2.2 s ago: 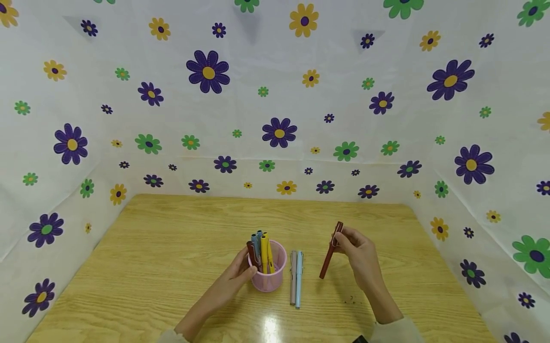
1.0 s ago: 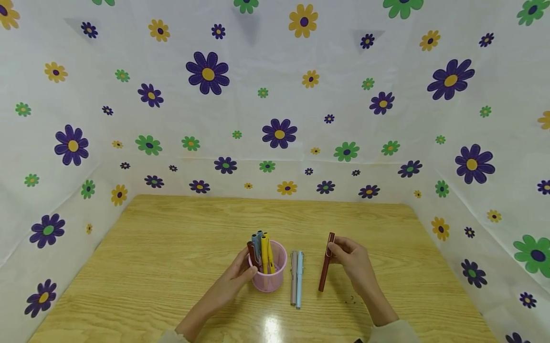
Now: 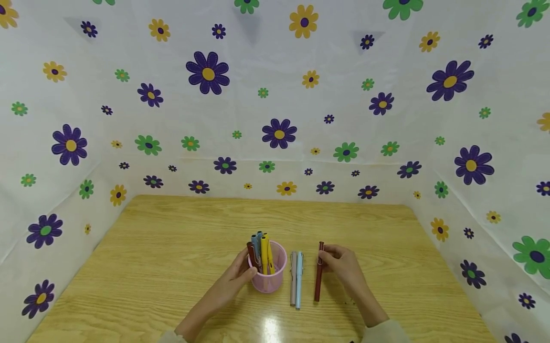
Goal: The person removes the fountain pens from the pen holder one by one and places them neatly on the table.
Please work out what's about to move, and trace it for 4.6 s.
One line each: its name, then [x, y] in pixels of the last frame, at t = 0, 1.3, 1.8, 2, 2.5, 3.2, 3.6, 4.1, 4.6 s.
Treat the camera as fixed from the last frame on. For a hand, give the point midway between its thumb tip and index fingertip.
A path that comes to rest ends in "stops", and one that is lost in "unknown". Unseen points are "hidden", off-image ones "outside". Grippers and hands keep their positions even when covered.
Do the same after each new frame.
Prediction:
right hand: [320, 248] [314, 255] [314, 257] [314, 254] [313, 242] [297, 231] [286, 231] [274, 234] [266, 239]

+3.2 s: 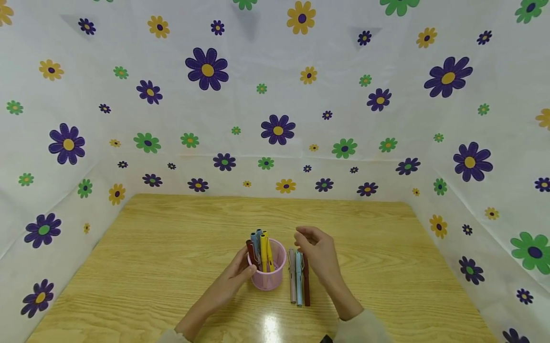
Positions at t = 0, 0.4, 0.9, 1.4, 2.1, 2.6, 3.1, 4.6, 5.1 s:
yellow fountain pen: [270, 254] [270, 254] [270, 254] [269, 255] [267, 256] [276, 250] [285, 236] [321, 235] [329, 239]
right hand: [296, 230] [285, 230] [273, 233] [265, 237] [263, 240] [277, 231] [294, 215] [328, 209] [335, 213]

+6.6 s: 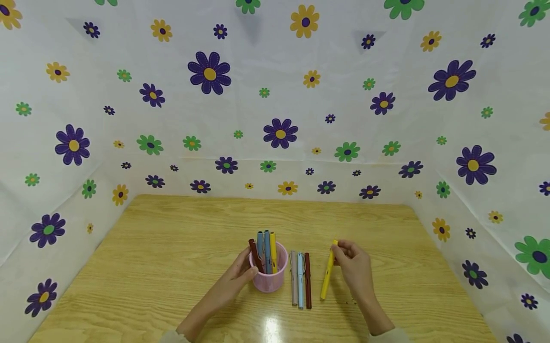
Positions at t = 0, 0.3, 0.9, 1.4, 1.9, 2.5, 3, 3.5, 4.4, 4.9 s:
yellow fountain pen: [329, 270] [323, 272] [314, 277] [314, 280] [315, 281] [315, 292] stops
right hand: [333, 242] [329, 244] [321, 247] [318, 251] [318, 252] [319, 251] [317, 240] [302, 232] [278, 233] [272, 236]

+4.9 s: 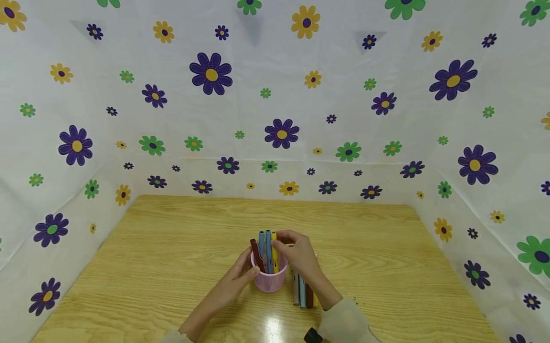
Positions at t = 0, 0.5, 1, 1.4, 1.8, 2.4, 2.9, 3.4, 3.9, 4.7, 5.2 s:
yellow fountain pen: [275, 253] [278, 252] [284, 241] [295, 232] [309, 230] [324, 233] [334, 240] [338, 246] [337, 256] [330, 270] [327, 275]
right hand: [274, 236] [277, 235] [288, 223] [300, 214] [314, 210] [330, 212] [337, 219] [342, 223] [339, 232] [332, 242] [331, 248]

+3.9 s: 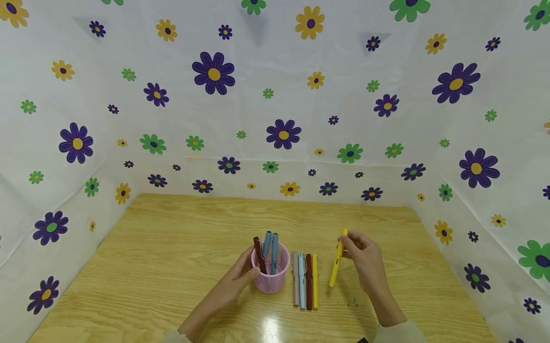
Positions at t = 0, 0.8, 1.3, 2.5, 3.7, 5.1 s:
yellow fountain pen: [339, 258] [335, 276] [331, 280] [329, 286] stops
right hand: [340, 233] [333, 244] [331, 249] [327, 256] [329, 251] [291, 232]

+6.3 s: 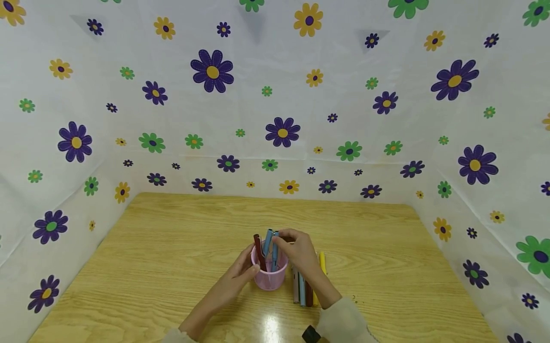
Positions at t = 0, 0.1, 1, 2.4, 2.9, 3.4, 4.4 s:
gray-blue fountain pen: [275, 252] [276, 252] [286, 237] [326, 241] [337, 247] [343, 253] [342, 270]
right hand: [275, 235] [275, 234] [294, 218] [335, 216] [344, 221] [348, 226] [344, 241]

